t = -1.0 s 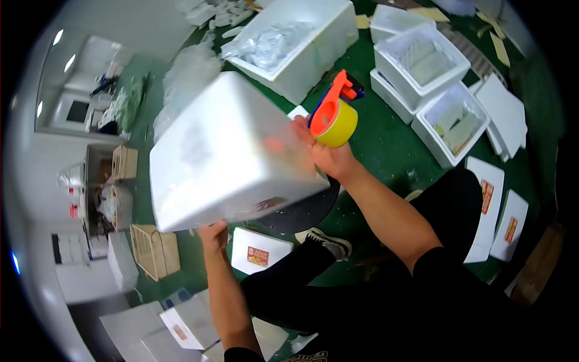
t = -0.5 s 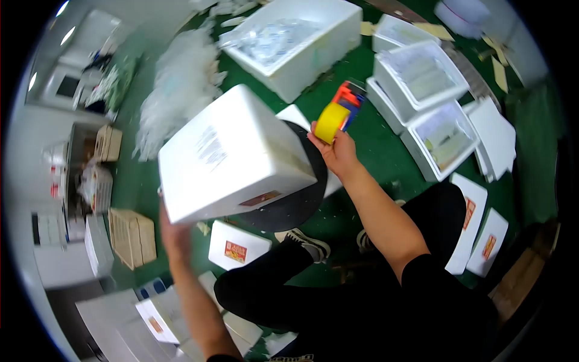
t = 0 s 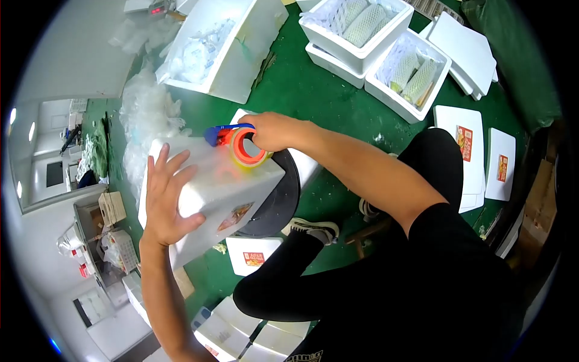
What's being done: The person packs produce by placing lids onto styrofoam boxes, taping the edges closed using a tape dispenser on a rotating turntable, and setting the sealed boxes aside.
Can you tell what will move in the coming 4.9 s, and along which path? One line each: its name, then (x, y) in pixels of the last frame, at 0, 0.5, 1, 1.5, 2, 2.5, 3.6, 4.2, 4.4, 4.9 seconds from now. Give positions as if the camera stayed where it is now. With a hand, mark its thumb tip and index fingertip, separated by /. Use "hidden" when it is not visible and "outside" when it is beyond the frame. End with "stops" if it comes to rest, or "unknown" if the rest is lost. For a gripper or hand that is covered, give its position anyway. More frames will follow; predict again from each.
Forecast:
white styrofoam box with red label: (210, 195) (204, 205) (216, 212) (220, 211) (216, 215) (193, 220) (238, 216) (231, 212) (230, 213) (241, 181)
orange and blue tape dispenser: (240, 145) (328, 200) (299, 244) (289, 260) (295, 285) (219, 165) (295, 174) (236, 141) (239, 156) (356, 189)
left hand: (209, 213)/(194, 169) (130, 166)/(132, 174) (172, 206)/(154, 184) (165, 187)/(158, 182) (145, 204)/(144, 195) (187, 229)/(198, 215) (208, 184)/(200, 165) (216, 205)/(202, 177) (216, 205)/(202, 176) (186, 166)/(175, 174)
right hand: (257, 138)/(245, 126) (345, 197)/(328, 176) (315, 242)/(303, 219) (306, 262)/(291, 243) (302, 273)/(297, 270) (226, 170)/(216, 162) (309, 169)/(285, 161) (249, 144)/(242, 131) (253, 154)/(234, 140) (372, 195)/(356, 167)

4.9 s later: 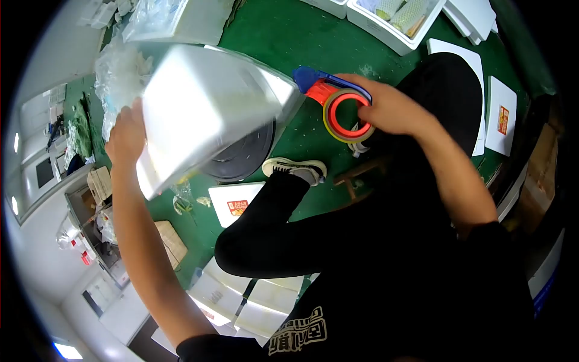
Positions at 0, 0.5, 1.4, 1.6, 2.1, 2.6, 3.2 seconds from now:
white styrofoam box with red label: (204, 113) (209, 126) (200, 134) (181, 144) (187, 150) (130, 202) (177, 335)
orange and blue tape dispenser: (337, 104) (282, 122) (271, 208) (272, 153) (206, 68) (142, 229) (138, 311)
left hand: (139, 104)/(132, 118) (165, 120)/(148, 92) (144, 76)/(135, 77) (120, 111)/(125, 118) (159, 160)/(165, 143) (141, 251)/(137, 225) (195, 358)/(190, 352)
right hand: (359, 111)/(335, 79) (306, 130)/(292, 100) (266, 182)/(260, 181) (280, 142)/(266, 139) (206, 89)/(197, 90) (127, 154)/(133, 155) (145, 312)/(150, 308)

